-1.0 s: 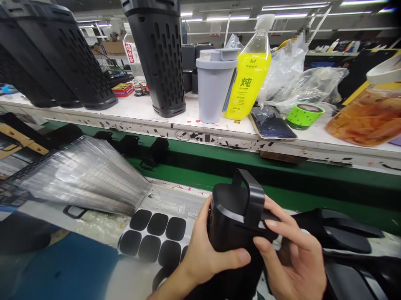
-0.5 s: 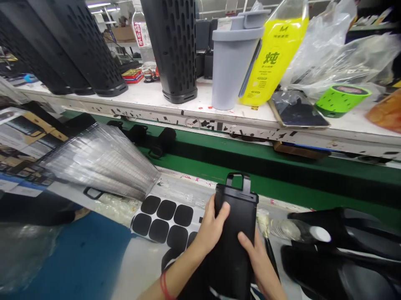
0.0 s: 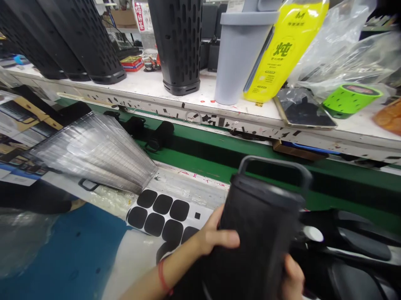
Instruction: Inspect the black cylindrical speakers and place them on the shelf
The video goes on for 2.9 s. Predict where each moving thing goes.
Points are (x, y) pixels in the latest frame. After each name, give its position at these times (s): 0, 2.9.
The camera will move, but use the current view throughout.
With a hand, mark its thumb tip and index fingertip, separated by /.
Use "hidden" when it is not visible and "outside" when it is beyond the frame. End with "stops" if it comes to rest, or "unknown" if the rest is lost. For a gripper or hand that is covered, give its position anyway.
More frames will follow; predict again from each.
black cylindrical speaker with handle: (254, 242) (215, 195)
left hand: (239, 234)/(243, 209) (215, 207)/(207, 181)
right hand: (272, 234)/(246, 237) (265, 254)/(267, 242)

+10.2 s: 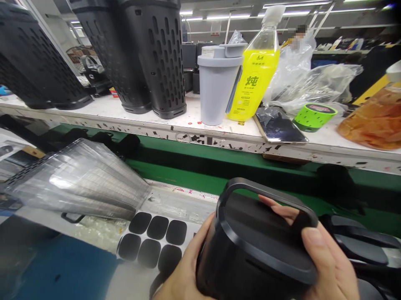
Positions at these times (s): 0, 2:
black cylindrical speaker with handle: (254, 254) (219, 252)
right hand: (305, 219)/(277, 212) (245, 251)/(228, 240)

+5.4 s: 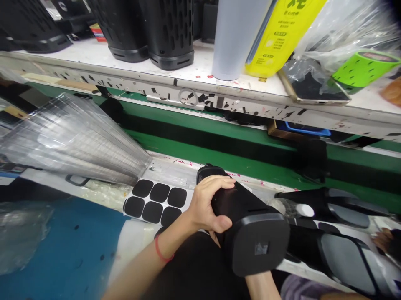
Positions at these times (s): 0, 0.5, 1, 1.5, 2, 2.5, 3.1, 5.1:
black cylindrical speaker with handle: (241, 218) (248, 220) (233, 219) (232, 215) (243, 216) (245, 208) (239, 211) (224, 190)
left hand: (233, 233)/(237, 189) (236, 190)/(251, 192) (216, 205)/(232, 190) (222, 250)/(222, 201) (208, 267)/(222, 213) (241, 264)/(220, 186) (232, 244)/(231, 190) (215, 177)/(211, 162)

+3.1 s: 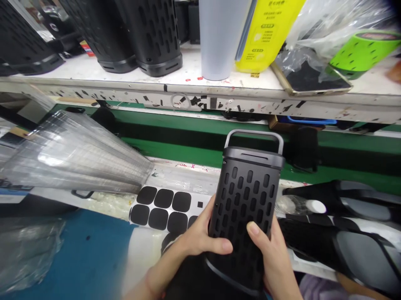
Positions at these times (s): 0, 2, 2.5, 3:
black cylindrical speaker with handle: (243, 215) (227, 193) (241, 202) (241, 202)
left hand: (237, 254)/(234, 192) (216, 181)/(211, 164) (235, 243)/(214, 170) (233, 235)/(208, 172)
right hand: (247, 215)/(256, 191) (240, 195)/(234, 179) (238, 239)/(246, 201) (236, 228)/(240, 228)

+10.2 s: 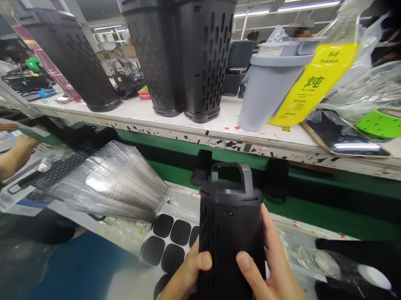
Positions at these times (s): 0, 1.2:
left hand: (212, 258)/(227, 234) (217, 240)/(234, 238)
right hand: (243, 242)/(261, 207) (249, 209)/(260, 199)

